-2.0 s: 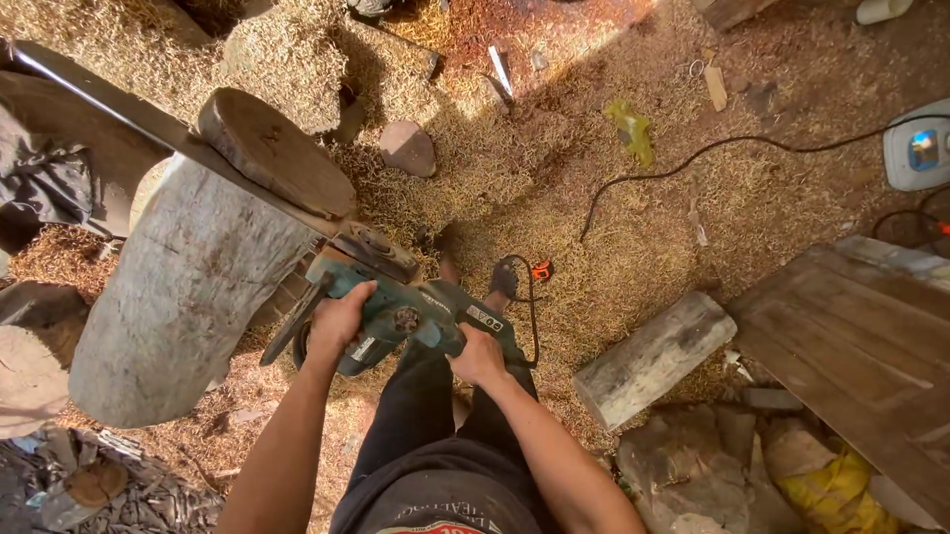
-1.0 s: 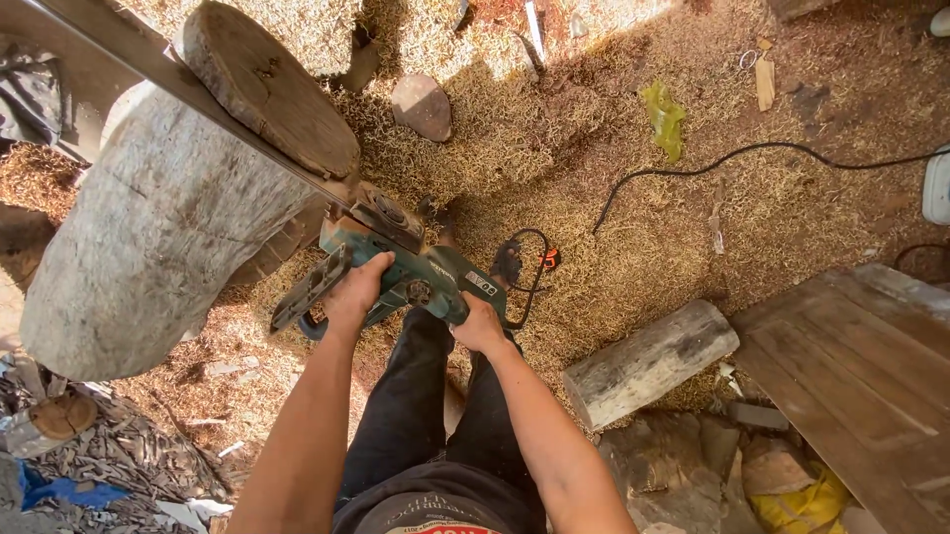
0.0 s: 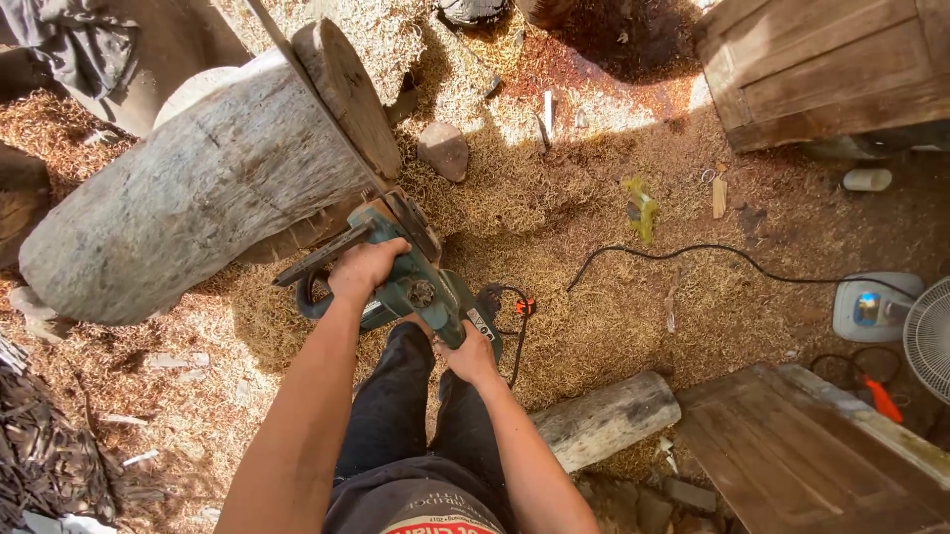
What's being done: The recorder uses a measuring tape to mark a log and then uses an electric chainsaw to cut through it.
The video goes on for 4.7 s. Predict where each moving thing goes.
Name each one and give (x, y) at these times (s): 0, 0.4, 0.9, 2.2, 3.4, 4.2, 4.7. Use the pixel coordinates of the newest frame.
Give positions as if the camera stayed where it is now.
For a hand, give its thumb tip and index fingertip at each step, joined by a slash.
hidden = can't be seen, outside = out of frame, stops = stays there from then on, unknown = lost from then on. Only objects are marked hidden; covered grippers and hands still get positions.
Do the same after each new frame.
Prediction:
green electric chainsaw: (411, 271) (409, 269) (411, 270) (411, 266) (424, 268) (434, 264) (430, 252)
left hand: (408, 243)/(389, 273) (407, 241)/(387, 269) (407, 239)/(388, 266) (411, 254)/(379, 267) (426, 263)/(405, 266) (443, 273)/(409, 261) (439, 269)/(414, 257)
right hand: (439, 345)/(454, 326) (437, 345)/(452, 328) (439, 344)/(454, 329) (437, 332)/(451, 313) (442, 325)/(459, 300) (450, 306)/(459, 285) (449, 283)/(452, 265)

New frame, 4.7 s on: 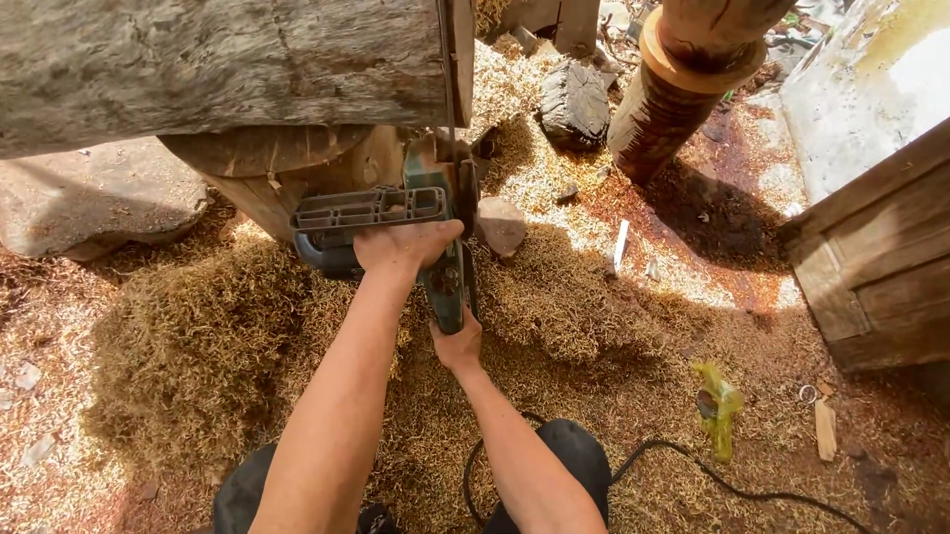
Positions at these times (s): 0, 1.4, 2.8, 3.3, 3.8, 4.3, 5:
green electric chainsaw: (436, 242) (432, 239) (444, 241) (471, 245) (468, 201) (493, 214) (487, 76)
left hand: (454, 224)/(423, 214) (449, 209)/(408, 206) (422, 263)/(407, 229) (435, 240)/(424, 229) (422, 176)/(404, 159) (439, 161)/(427, 151) (434, 17)/(416, 41)
right hand: (432, 322)/(445, 302) (425, 335)/(436, 321) (440, 338)/(447, 324) (460, 385)/(473, 372) (451, 374)/(487, 384) (494, 404)/(514, 401) (502, 264)/(537, 276)

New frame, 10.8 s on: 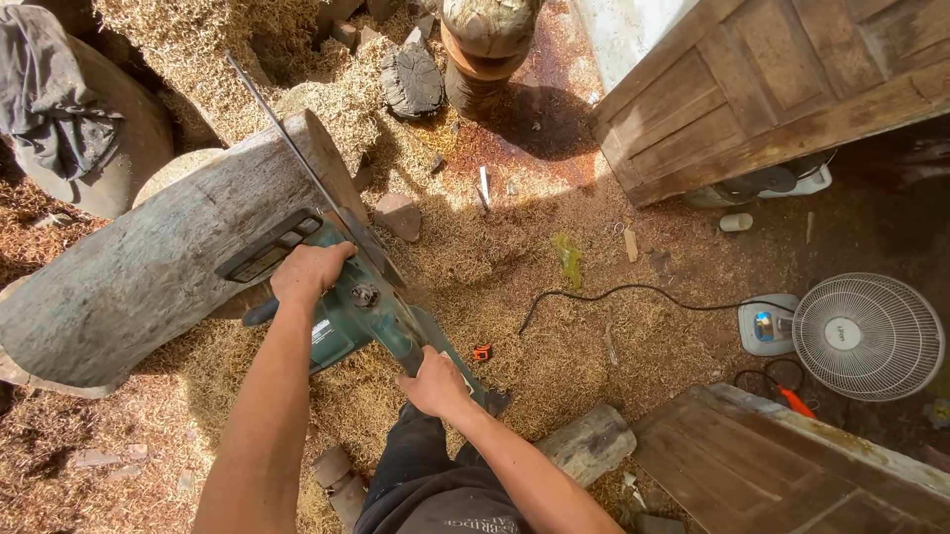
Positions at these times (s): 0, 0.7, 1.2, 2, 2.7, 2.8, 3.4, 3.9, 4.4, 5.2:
left hand: (355, 250)/(329, 271) (354, 250)/(330, 270) (361, 253)/(333, 273) (362, 264)/(335, 283) (349, 265)/(325, 286) (350, 265)/(327, 287) (366, 267)/(340, 288) (364, 278)/(340, 304) (357, 284)/(332, 302) (349, 277)/(325, 299)
right hand: (398, 378)/(426, 358) (398, 381)/(426, 360) (403, 380)/(428, 361) (408, 382)/(426, 360) (392, 384)/(412, 363) (387, 382)/(410, 360) (409, 372)/(420, 355) (403, 375)/(411, 360) (393, 371)/(401, 357) (393, 374)/(403, 365)

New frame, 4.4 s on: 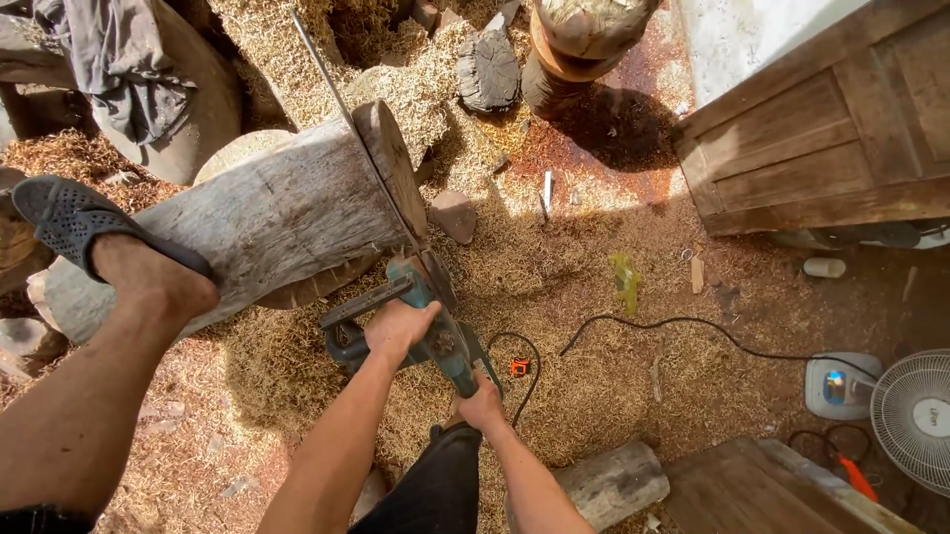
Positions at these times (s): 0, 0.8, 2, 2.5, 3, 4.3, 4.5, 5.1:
right hand: (456, 393)/(464, 378) (457, 398)/(467, 389) (452, 414)/(465, 400) (452, 418)/(465, 403) (448, 416)/(459, 410) (446, 400)/(458, 381) (447, 399)/(457, 377) (443, 396)/(466, 368)

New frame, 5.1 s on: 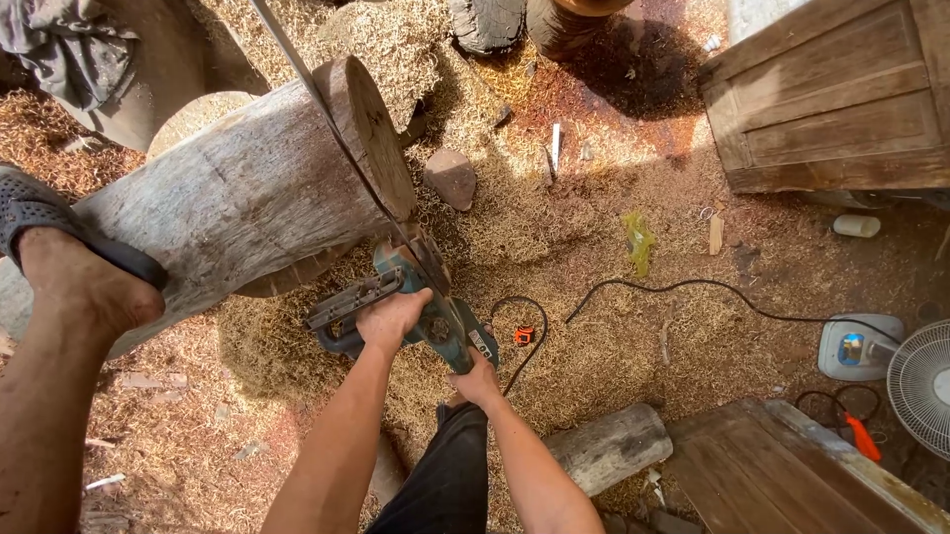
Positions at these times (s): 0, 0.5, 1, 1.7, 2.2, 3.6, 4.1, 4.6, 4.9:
right hand: (446, 379)/(469, 347) (445, 377)/(463, 349) (442, 379)/(460, 357) (443, 382)/(460, 361) (446, 378)/(458, 356) (438, 380)/(456, 358) (441, 380)/(457, 359) (442, 379)/(454, 362) (442, 372)/(454, 352)

